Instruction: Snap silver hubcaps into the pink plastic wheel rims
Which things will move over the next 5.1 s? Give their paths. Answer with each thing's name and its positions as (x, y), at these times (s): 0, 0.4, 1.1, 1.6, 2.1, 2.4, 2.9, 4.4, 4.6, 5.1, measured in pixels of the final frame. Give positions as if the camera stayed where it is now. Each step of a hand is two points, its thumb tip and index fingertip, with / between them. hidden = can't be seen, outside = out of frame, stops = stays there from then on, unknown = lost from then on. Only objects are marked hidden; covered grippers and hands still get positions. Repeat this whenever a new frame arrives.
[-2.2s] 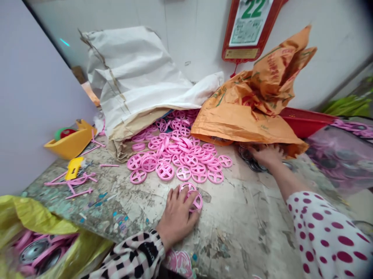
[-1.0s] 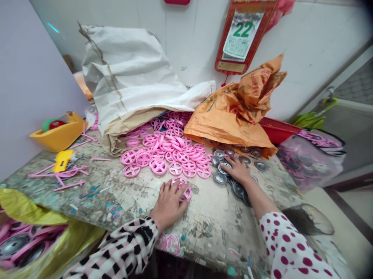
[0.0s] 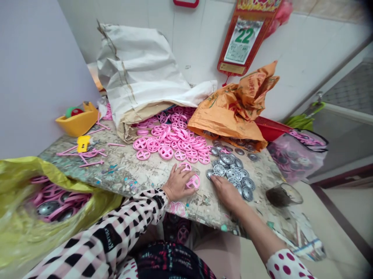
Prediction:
pink wheel rim: (193, 182) (191, 194) (192, 193) (195, 197) (196, 195) (194, 201) hidden hidden hidden hidden
pink wheel rim: (186, 167) (186, 167) (186, 167) (186, 167) (186, 167) (186, 167) (186, 168) (190, 182) (191, 186) (194, 189)
silver hubcap: (210, 174) (211, 175) (193, 192) (195, 199) (196, 196) (194, 202) hidden hidden hidden hidden
silver hubcap: (219, 170) (219, 170) (219, 170) (219, 170) (219, 170) (219, 170) (219, 170) (197, 182) (188, 189) (191, 193)
left hand: (197, 190)/(196, 174) (193, 205)/(191, 194) (192, 185)/(192, 187) (198, 192)/(194, 193) (197, 194)/(194, 192) (194, 196)/(193, 195) (183, 173)/(186, 166) (188, 182)/(187, 178) (194, 185)/(191, 182) (197, 187)/(194, 184)
right hand: (218, 185)/(210, 177) (216, 183)/(214, 176) (198, 189)/(196, 184) (198, 193)/(197, 192) (199, 196)/(202, 193) (196, 203)/(199, 199) (195, 221)/(189, 214) (204, 179)/(206, 178) (196, 186)/(197, 182) (197, 188)/(198, 184)

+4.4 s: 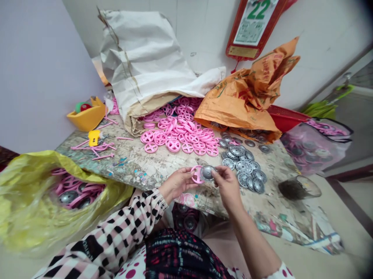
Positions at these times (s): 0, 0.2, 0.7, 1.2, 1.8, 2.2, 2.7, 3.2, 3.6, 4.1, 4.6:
pink wheel rim: (198, 174) (200, 178) (203, 181) hidden hidden hidden hidden hidden hidden hidden hidden
pink wheel rim: (173, 144) (173, 144) (173, 144) (174, 145) (186, 168) (186, 174) (201, 179) (204, 184) (193, 217) hidden hidden
pink wheel rim: hidden hidden hidden hidden hidden hidden hidden hidden hidden (175, 149) (195, 177)
silver hubcap: (209, 173) (201, 180) (203, 183) hidden hidden hidden hidden hidden hidden hidden hidden
silver hubcap: (228, 164) (228, 164) (228, 164) (228, 164) (228, 164) (229, 163) (201, 180) (204, 185) (193, 220) hidden hidden
left hand: (197, 174)/(196, 170) (203, 177)/(200, 174) (206, 179)/(203, 176) (175, 155)/(175, 147) (185, 173)/(183, 172) (187, 178)/(185, 169) (202, 177)/(199, 173) (206, 180)/(201, 179) (175, 159)/(176, 154) (177, 156)/(178, 155) (193, 182)/(194, 184)
right hand: (214, 171)/(215, 170) (205, 178)/(207, 174) (206, 180)/(207, 176) (199, 217)/(192, 210) (219, 177)/(217, 175) (229, 168)/(227, 164) (207, 177)/(204, 173) (208, 179)/(206, 178) (195, 214)/(190, 204) (240, 184)/(245, 177) (245, 178)/(243, 177)

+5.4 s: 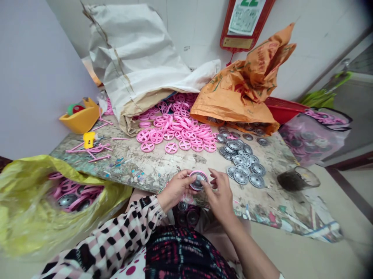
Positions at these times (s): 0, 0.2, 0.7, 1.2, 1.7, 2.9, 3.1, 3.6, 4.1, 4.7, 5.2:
pink wheel rim: (198, 181) (199, 183) (198, 176) (195, 202) hidden hidden hidden hidden hidden hidden hidden
pink wheel rim: (171, 148) (171, 148) (171, 148) (171, 148) (170, 149) (198, 183) (204, 184) (200, 186) (184, 213) hidden hidden
silver hubcap: (198, 181) (199, 185) (199, 176) (194, 204) hidden hidden hidden hidden hidden hidden hidden
silver hubcap: (241, 176) (241, 176) (241, 176) (241, 176) (241, 176) (219, 183) (204, 183) (200, 188) (188, 215) hidden hidden
left hand: (199, 177)/(196, 176) (202, 179)/(197, 178) (200, 176)/(200, 175) (193, 182)/(194, 179) (170, 155)/(172, 154) (194, 188)/(194, 176) (198, 190)/(198, 179) (205, 185)/(202, 184) (181, 170)/(181, 165) (157, 135)/(153, 129) (173, 149)/(170, 142)
right hand: (205, 181)/(206, 170) (203, 181)/(203, 177) (203, 182)/(207, 179) (197, 201)/(194, 196) (210, 201)/(206, 197) (223, 180)/(224, 178) (207, 182)/(207, 180) (204, 186)/(203, 181) (192, 209)/(187, 205) (198, 194)/(195, 193) (197, 194)/(195, 195)

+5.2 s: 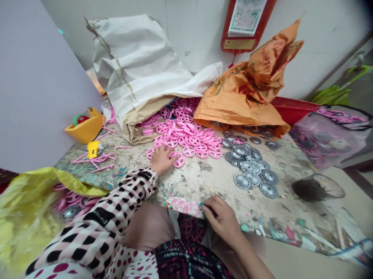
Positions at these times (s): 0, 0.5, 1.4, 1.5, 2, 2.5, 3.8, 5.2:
pink wheel rim: hidden (194, 180) (198, 197) (199, 196) (198, 197) (202, 204) hidden hidden
pink wheel rim: hidden hidden (177, 172) (177, 172) (177, 172) (177, 172) (177, 172) (201, 228)
pink wheel rim: (178, 160) (194, 170) (193, 174) stops
pink wheel rim: (152, 154) (158, 169) stops
silver hubcap: (242, 181) (242, 181) (251, 181) (240, 184) (198, 197) (201, 206) hidden hidden
silver hubcap: hidden hidden hidden hidden (254, 186) (254, 186) (256, 184) (200, 232)
left hand: (178, 157)/(175, 150) (189, 167)/(193, 162) (194, 201)/(193, 191) (197, 204)/(194, 186) (197, 203)/(195, 187) (202, 209)/(198, 197) (178, 176)/(178, 170) (188, 184)/(190, 182)
right hand: (205, 208)/(202, 208) (206, 208)/(203, 210) (253, 185)/(252, 174) (243, 183)/(242, 175) (203, 197)/(202, 191) (204, 203)/(204, 197) (253, 187)/(253, 182) (202, 220)/(198, 214)

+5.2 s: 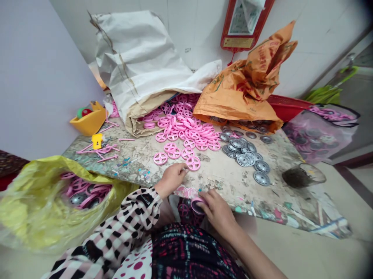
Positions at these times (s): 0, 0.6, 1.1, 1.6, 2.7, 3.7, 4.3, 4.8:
pink wheel rim: (193, 163) (192, 164) (208, 175) (209, 183) hidden hidden hidden hidden
pink wheel rim: (160, 158) (160, 158) (160, 158) (160, 158) (161, 158) (200, 182) (196, 207) hidden
silver hubcap: (262, 178) (260, 177) (220, 174) (208, 183) hidden hidden hidden hidden
silver hubcap: (262, 167) (262, 167) (262, 167) (262, 167) (259, 173) (200, 183) (196, 208) hidden
left hand: (187, 171)/(189, 170) (192, 170)/(193, 171) (204, 173)/(202, 173) (210, 179)/(203, 176) (165, 164)/(166, 159) (200, 180)/(196, 178) (190, 177)/(190, 172) (174, 158)/(174, 156)
right hand: (200, 201)/(197, 196) (260, 178)/(265, 174) (222, 174)/(222, 169) (210, 180)/(211, 176) (254, 173)/(262, 169) (205, 180)/(207, 175) (198, 204)/(191, 199) (234, 186)/(231, 184)

